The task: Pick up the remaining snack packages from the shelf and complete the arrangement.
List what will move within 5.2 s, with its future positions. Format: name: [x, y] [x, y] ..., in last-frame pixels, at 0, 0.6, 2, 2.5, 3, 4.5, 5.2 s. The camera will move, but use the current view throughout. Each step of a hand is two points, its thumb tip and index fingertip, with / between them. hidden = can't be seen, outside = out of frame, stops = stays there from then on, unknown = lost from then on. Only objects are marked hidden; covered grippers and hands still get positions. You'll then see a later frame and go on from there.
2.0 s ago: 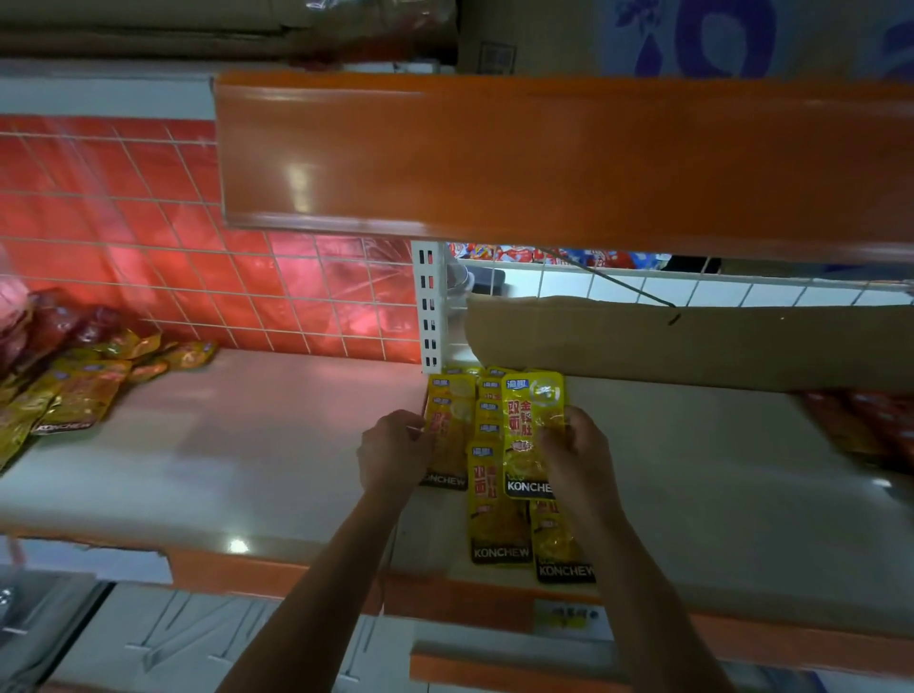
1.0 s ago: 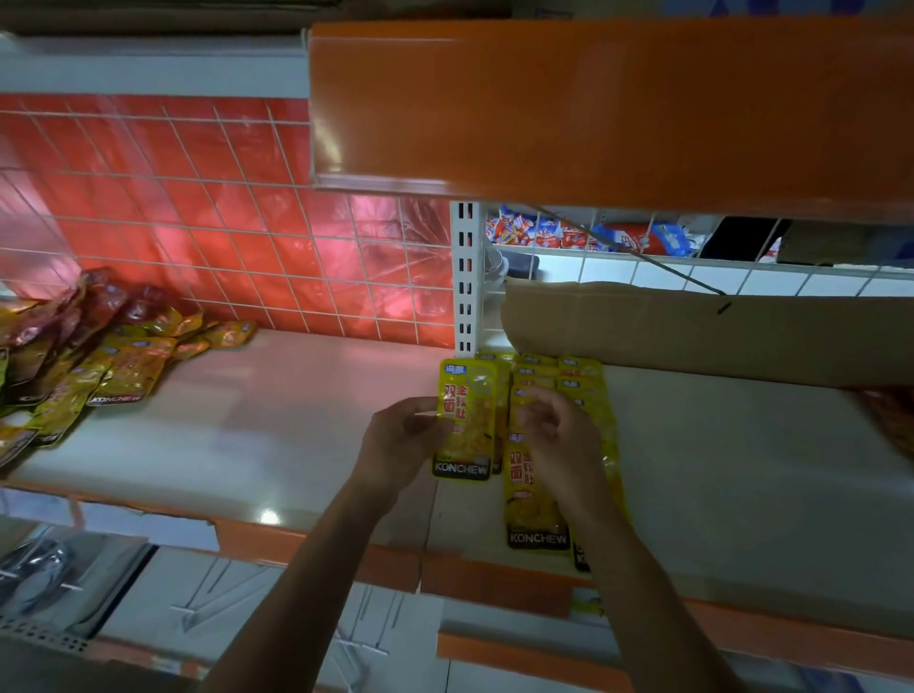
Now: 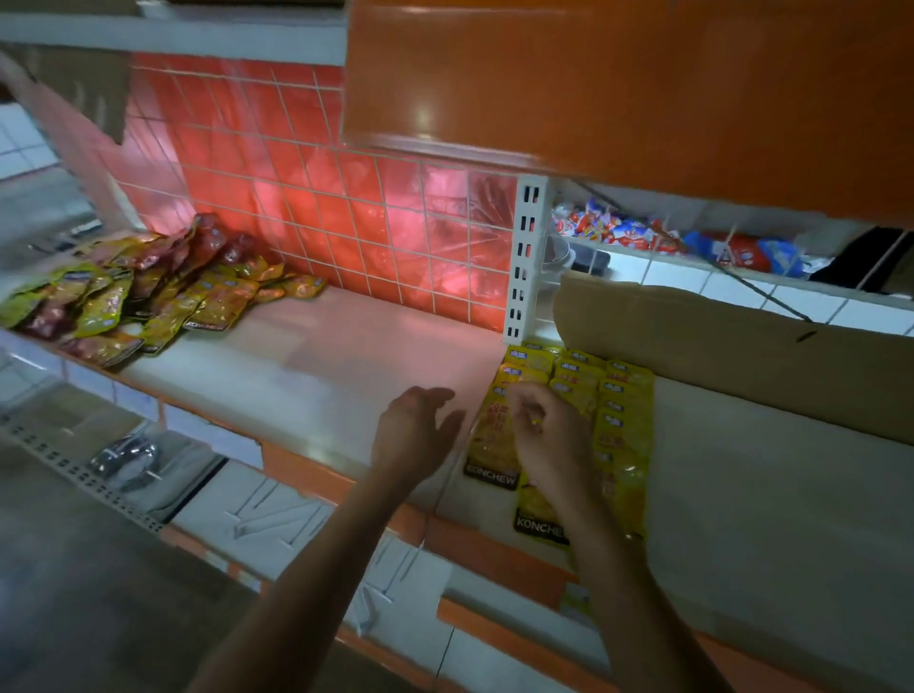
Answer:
yellow KONCHEW snack packet: hidden hidden [258, 318] [394, 376] [483, 455] [493, 471] [493, 471]
yellow KONCHEW snack packet: hidden hidden [295, 311] [425, 359] [535, 413] [472, 359] [469, 345]
left hand: [462, 407]/[452, 386] [243, 378]/[223, 357] [264, 306]/[258, 309] [386, 372]/[380, 366] [470, 438]/[471, 430] [465, 361]/[465, 365] [425, 328]/[421, 319]
right hand: [516, 403]/[506, 389] [284, 372]/[286, 349] [314, 321]/[329, 314] [448, 365]/[465, 353] [562, 408]/[563, 414] [501, 370]/[510, 351] [442, 342]/[450, 326]

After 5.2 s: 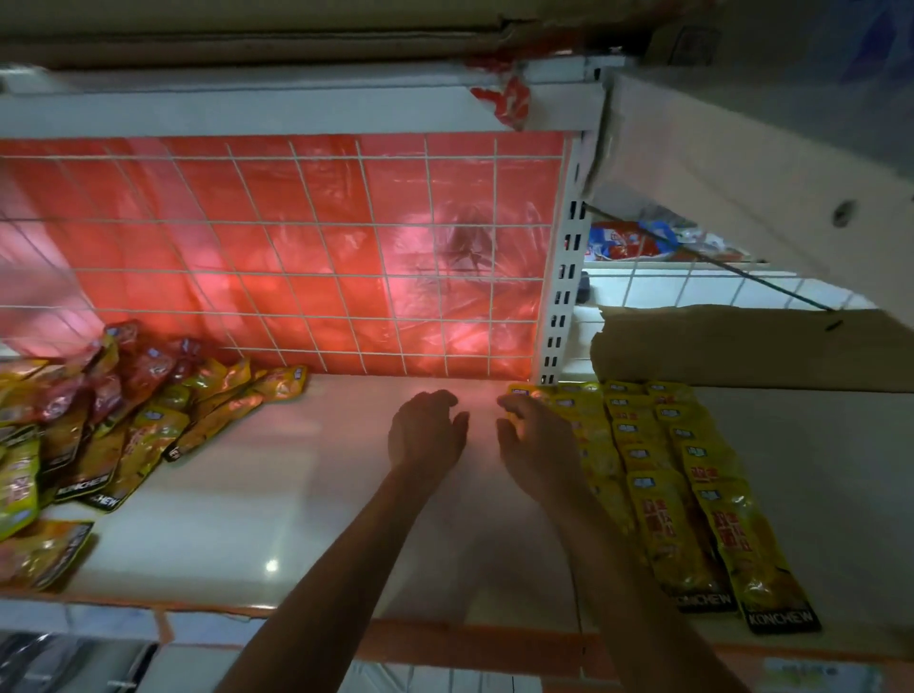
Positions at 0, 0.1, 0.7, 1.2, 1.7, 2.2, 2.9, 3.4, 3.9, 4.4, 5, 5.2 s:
yellow KONCHEW snack packet: [214, 424] [214, 424] [214, 424] [231, 416] [291, 437] [362, 441] [517, 446] [530, 447] [523, 417] stops
yellow KONCHEW snack packet: [278, 383] [278, 383] [278, 383] [282, 399] [326, 385] [425, 402] [585, 469] [588, 468] [550, 461] [529, 472] [536, 478] [535, 479]
left hand: [463, 401]/[448, 389] [425, 399]/[412, 381] [231, 431]/[214, 421] [247, 451]/[228, 446] [304, 450]/[285, 444] [381, 456]/[347, 452] [512, 441]/[507, 440] [527, 438]/[507, 433] [547, 453]/[543, 446] [521, 461]/[507, 443] [521, 463]/[510, 467] [501, 444]/[486, 425]
right hand: [500, 416]/[497, 394] [457, 413]/[456, 388] [271, 408]/[268, 373] [280, 413]/[292, 398] [331, 418]/[341, 391] [437, 378]/[428, 376] [616, 415]/[608, 387] [611, 409]/[612, 392] [573, 394]/[568, 384] [585, 398]/[576, 394] [571, 399]/[561, 395] [541, 400]/[532, 389]

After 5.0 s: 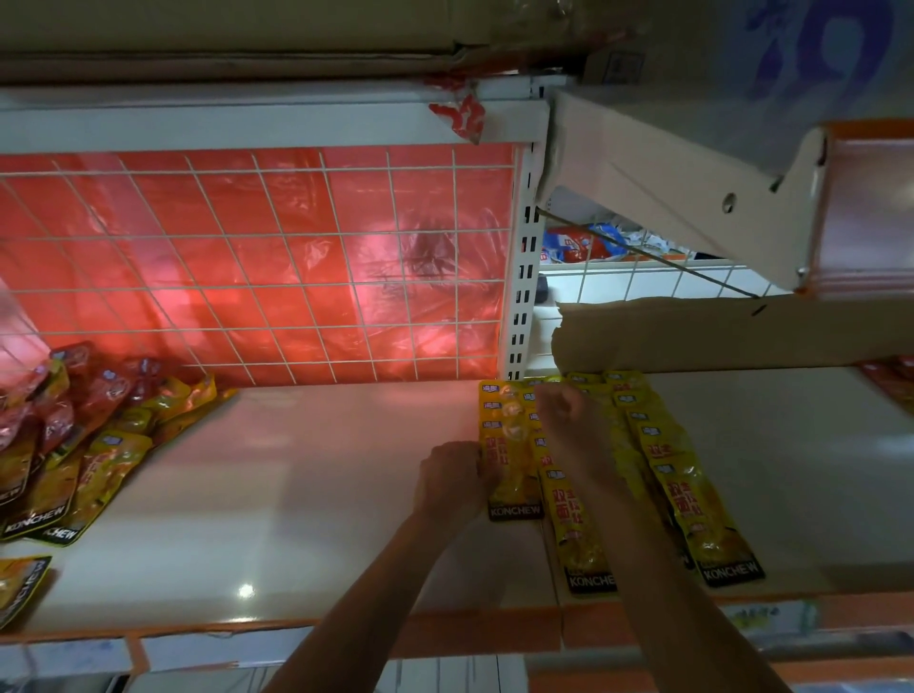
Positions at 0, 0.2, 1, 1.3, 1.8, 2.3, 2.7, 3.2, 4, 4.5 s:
yellow KONCHEW snack packet: hidden hidden hidden hidden [185, 409] [292, 418] [383, 433] [488, 477] [501, 458] [501, 458]
yellow KONCHEW snack packet: hidden hidden [182, 393] [189, 391] [228, 395] [322, 415] [449, 424] [561, 444] [525, 534] [520, 537]
left hand: [497, 455]/[486, 460] [476, 438]/[461, 422] [186, 472]/[180, 441] [183, 448]/[177, 421] [197, 425]/[193, 416] [301, 418]/[296, 423] [381, 436]/[383, 435] [480, 469]/[475, 478] [488, 477]/[483, 477] [481, 481]/[487, 485]
right hand: [539, 390]/[529, 387] [512, 393]/[502, 384] [223, 411]/[223, 399] [198, 386]/[243, 381] [235, 397]/[247, 387] [321, 395]/[321, 394] [455, 398]/[452, 402] [570, 411]/[563, 419] [539, 479]/[530, 438] [524, 486]/[524, 474]

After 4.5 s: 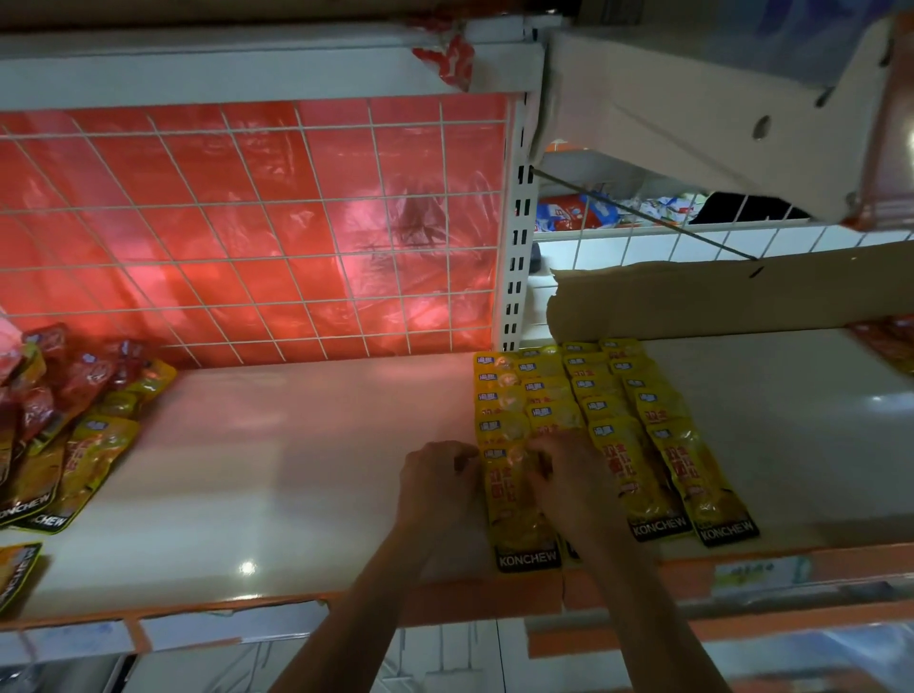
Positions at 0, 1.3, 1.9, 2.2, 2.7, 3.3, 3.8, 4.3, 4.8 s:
yellow KONCHEW snack packet: outside outside outside [121, 448] [372, 452] [443, 405] [451, 380] [459, 375] [447, 381]
red KONCHEW snack packet: hidden hidden [97, 509] [221, 457] [466, 447] [602, 469] [572, 451] [587, 440] [790, 465]
left hand: [478, 453]/[485, 457] outside [9, 499]/outside [118, 453]/[98, 436] [368, 423]/[368, 416] [448, 393]/[431, 381] [452, 369]/[451, 364] [455, 364]/[452, 354] [707, 460]/[713, 420]
right hand: [521, 456]/[521, 445] outside [98, 523]/[118, 493] [212, 475]/[241, 437] [459, 457]/[467, 440] [584, 472]/[594, 448] [555, 456]/[566, 437] [566, 446]/[577, 432] [786, 455]/[776, 455]

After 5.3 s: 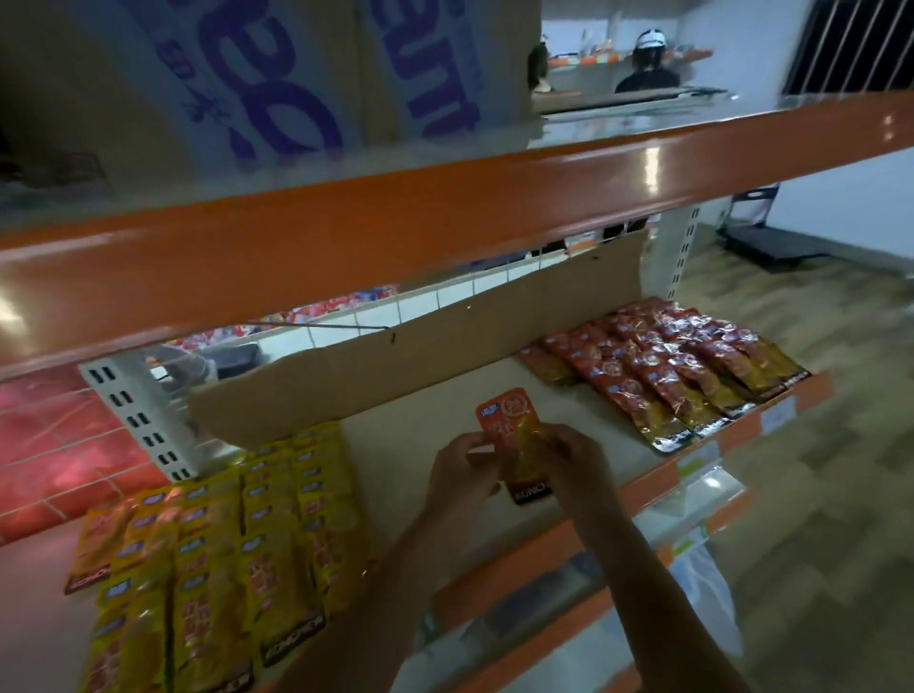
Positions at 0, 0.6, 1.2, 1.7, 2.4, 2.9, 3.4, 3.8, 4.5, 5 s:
red KONCHEW snack packet: [516, 444] [560, 377] [570, 375] [570, 378] [564, 360] [569, 368] [569, 368] hidden hidden hidden
left hand: [512, 445]/[499, 433] [557, 378]/[537, 375] [561, 371]/[541, 372] [551, 365]/[538, 375] [540, 359]/[532, 354] [529, 371]/[524, 360] [426, 441]/[419, 407] outside outside outside
right hand: [524, 437]/[522, 433] [614, 374]/[612, 379] [631, 357]/[619, 355] [624, 362]/[610, 358] [571, 382]/[556, 376] [572, 397]/[564, 397] [458, 451]/[439, 421] outside/[105, 691] outside outside

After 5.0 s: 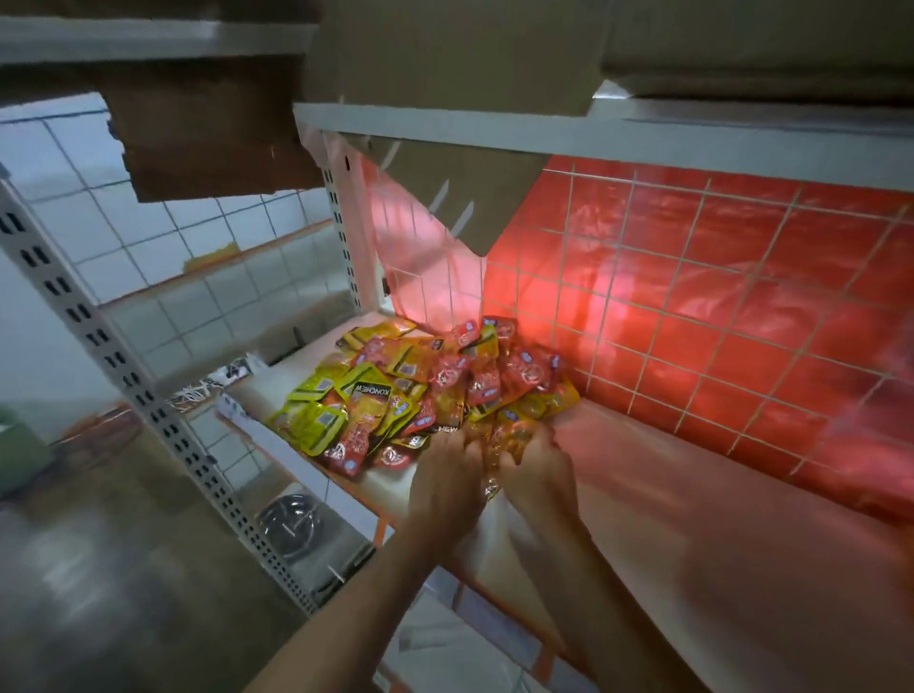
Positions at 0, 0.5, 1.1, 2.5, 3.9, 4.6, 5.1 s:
yellow KONCHEW snack packet: [506, 440] [521, 472] [642, 553] outside outside outside outside
red KONCHEW snack packet: hidden hidden [593, 512] outside outside outside hidden
left hand: [476, 470]/[479, 461] [480, 483]/[501, 480] [609, 525]/[587, 455] outside outside outside unknown
right hand: [507, 455]/[525, 438] [493, 450]/[527, 443] [621, 540]/[651, 507] outside outside outside unknown

